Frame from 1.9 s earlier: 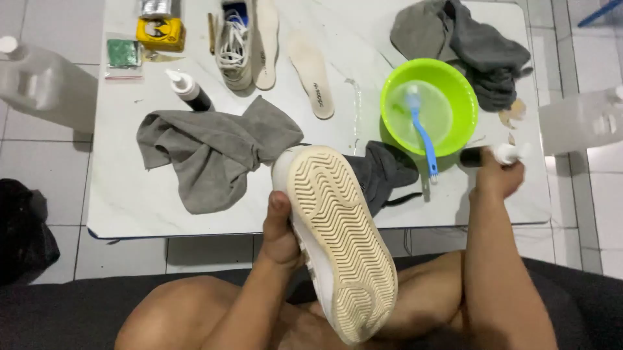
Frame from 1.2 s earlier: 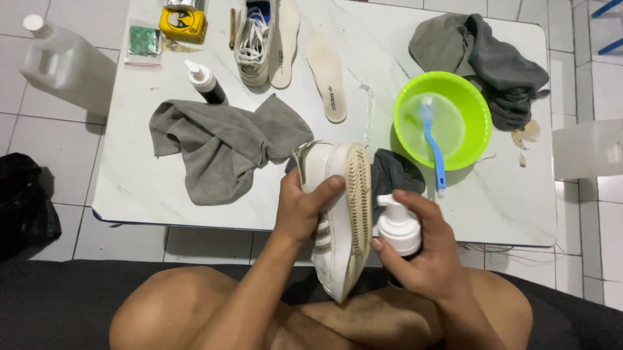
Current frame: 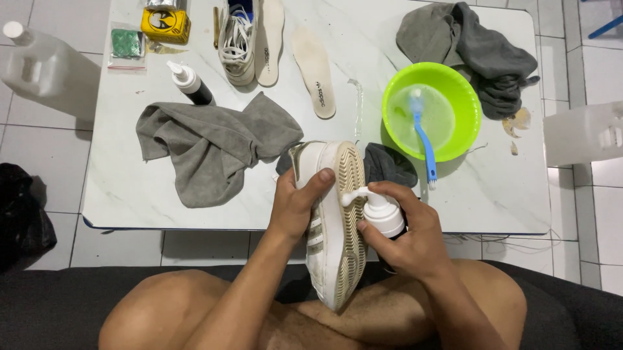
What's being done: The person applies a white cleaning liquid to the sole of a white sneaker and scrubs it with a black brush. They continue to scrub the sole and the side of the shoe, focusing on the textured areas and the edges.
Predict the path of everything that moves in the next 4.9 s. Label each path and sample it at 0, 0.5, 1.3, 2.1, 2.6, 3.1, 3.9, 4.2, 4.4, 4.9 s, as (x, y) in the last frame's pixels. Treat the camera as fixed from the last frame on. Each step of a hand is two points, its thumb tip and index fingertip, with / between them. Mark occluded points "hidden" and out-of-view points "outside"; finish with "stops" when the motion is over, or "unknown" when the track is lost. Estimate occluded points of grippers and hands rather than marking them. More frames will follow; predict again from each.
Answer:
white sneaker with cream sole: (331, 221) (332, 222) (328, 232) (307, 216) (312, 222) (290, 207) (335, 225) (335, 223) (333, 221) (331, 217)
black bottle with white foam pump: (386, 219) (390, 216) (490, 179) (474, 176) stops
black scrub brush: (405, 204) (405, 204) (405, 204) (405, 204) (409, 202) (431, 227) (435, 123) (452, 113) (460, 114) (445, 120)
left hand: (337, 167)/(328, 179) (328, 167)/(325, 180) (275, 171)/(313, 167) (232, 173)/(270, 142) (238, 175)/(280, 150) (205, 168)/(244, 138) (276, 174)/(309, 163) (275, 172)/(309, 160) (275, 171)/(307, 159) (272, 166)/(306, 154)
right hand: (361, 225)/(370, 187) (367, 223)/(376, 187) (491, 167)/(512, 167) (481, 188)/(501, 189) (389, 215)/(390, 203) (426, 234)/(425, 225) (427, 129)/(427, 116) (440, 123)/(444, 106) (447, 123)/(460, 108) (435, 127)/(447, 116)

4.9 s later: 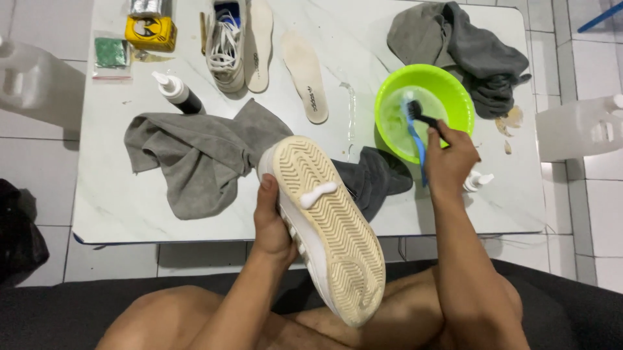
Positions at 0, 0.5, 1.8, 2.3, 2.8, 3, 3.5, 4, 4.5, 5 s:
white sneaker with cream sole: (324, 229) (337, 245) (321, 277) (326, 277) (330, 275) (329, 278) (326, 286) (328, 283) (327, 278) (326, 270)
black scrub brush: (438, 126) (447, 129) (395, 183) (402, 183) (399, 193) (402, 188) (404, 195) (402, 210) (405, 190) (393, 192)
left hand: (261, 180)/(297, 165) (288, 192)/(322, 187) (333, 184)/(334, 213) (338, 197)/(340, 235) (328, 206)/(344, 238) (327, 208)/(342, 243) (338, 217)/(350, 247) (338, 220)/(346, 249) (335, 218)/(341, 244) (341, 210)/(333, 241)
right hand: (429, 132)/(440, 121) (444, 136)/(447, 131) (361, 191)/(367, 188) (371, 181)/(382, 193) (368, 200)/(380, 203) (368, 197)/(379, 202) (370, 213)/(377, 214) (366, 228)/(372, 229) (374, 201)/(383, 204) (372, 186)/(376, 206)

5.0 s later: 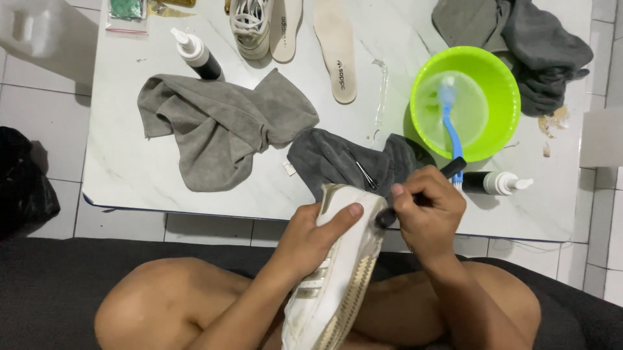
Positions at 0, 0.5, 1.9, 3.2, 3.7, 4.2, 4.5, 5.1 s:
white sneaker with cream sole: (336, 267) (342, 269) (334, 249) (332, 252) (331, 250) (332, 257) (334, 261) (329, 264)
black scrub brush: (422, 192) (427, 202) (406, 192) (398, 202) (412, 200) (415, 198) (407, 218) (407, 195)
left hand: (360, 205)/(346, 236) (355, 201)/(348, 240) (313, 193)/(319, 208) (295, 208)/(316, 181) (305, 211)/(317, 187) (307, 187)/(331, 195) (328, 189)/(335, 201) (317, 174)/(318, 191)
right hand: (395, 181)/(397, 202) (396, 192)/(405, 214) (371, 194)/(384, 188) (365, 210)/(377, 200) (380, 206)/(392, 200) (374, 213)/(390, 198) (359, 243)/(382, 216) (362, 209)/(383, 193)

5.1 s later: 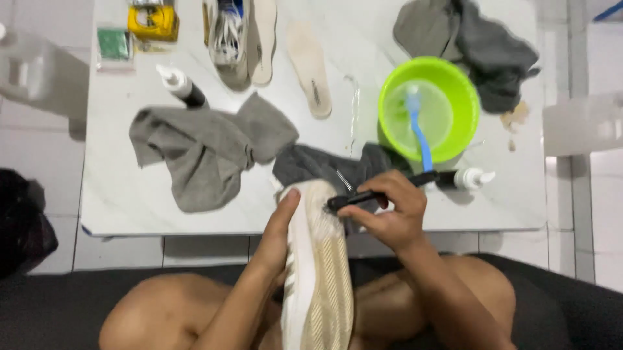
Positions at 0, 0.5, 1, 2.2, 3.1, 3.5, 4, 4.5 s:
white sneaker with cream sole: (317, 264) (313, 268) (315, 265) (311, 244) (301, 235) (298, 230) (292, 227) (288, 222)
black scrub brush: (382, 192) (390, 186) (393, 199) (386, 212) (385, 215) (387, 212) (381, 219) (375, 214)
left hand: (297, 179)/(304, 198) (301, 189)/(300, 206) (311, 190)/(307, 207) (282, 193)/(297, 187) (267, 204)/(278, 185) (273, 214)/(272, 189) (273, 220)/(269, 191) (284, 226)/(260, 189)
right hand: (342, 208)/(361, 192) (347, 203)/(366, 187) (349, 220)/(368, 202) (337, 236)/(362, 211) (335, 236)/(359, 211) (339, 232)/(362, 211) (333, 238)/(356, 218) (337, 235)/(353, 219)

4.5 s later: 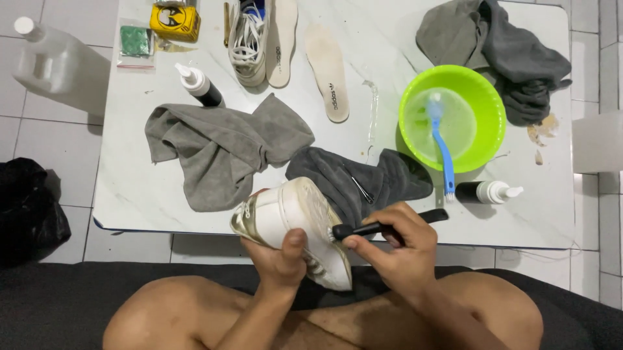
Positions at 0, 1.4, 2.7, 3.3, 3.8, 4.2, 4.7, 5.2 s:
white sneaker with cream sole: (300, 228) (318, 246) (309, 230) (307, 208) (312, 205) (305, 224) (322, 244) (325, 248)
black scrub brush: (389, 224) (408, 217) (401, 212) (393, 218) (391, 212) (389, 205) (393, 213) (389, 222)
left hand: (297, 233)/(274, 194) (302, 203)/(314, 200) (307, 203)/(301, 195) (343, 220)/(298, 190) (346, 215)/(300, 184) (301, 186)/(298, 191) (307, 194)/(317, 190) (301, 195)/(316, 190)
right hand: (348, 243)/(366, 228) (352, 226)/(377, 211) (354, 224)/(373, 214) (362, 218)/(363, 218) (361, 214)/(359, 213) (359, 211)/(364, 206) (352, 228)/(364, 216) (344, 243)/(360, 226)

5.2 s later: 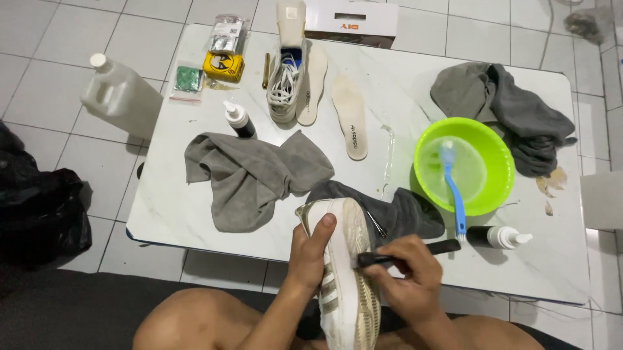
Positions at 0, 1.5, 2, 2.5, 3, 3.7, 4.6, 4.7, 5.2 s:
white sneaker with cream sole: (346, 272) (345, 286) (340, 296) (335, 302) (331, 302) (337, 296) (328, 293) (328, 298) (325, 300)
black scrub brush: (407, 253) (417, 262) (422, 246) (423, 236) (420, 242) (419, 261) (409, 261) (418, 249) (413, 252)
left hand: (329, 220)/(340, 219) (330, 220)/(347, 232) (348, 225)/(366, 243) (349, 223)/(366, 238) (351, 228)/(362, 242) (353, 228)/(366, 244) (347, 225)/(359, 242) stops
right hand: (364, 269)/(380, 254) (363, 280)/(382, 259) (370, 255)/(389, 239) (375, 253)/(389, 237) (375, 258)/(387, 242) (370, 282)/(384, 265) (358, 282)/(375, 264) (368, 266)/(382, 251) (365, 268)/(381, 255)

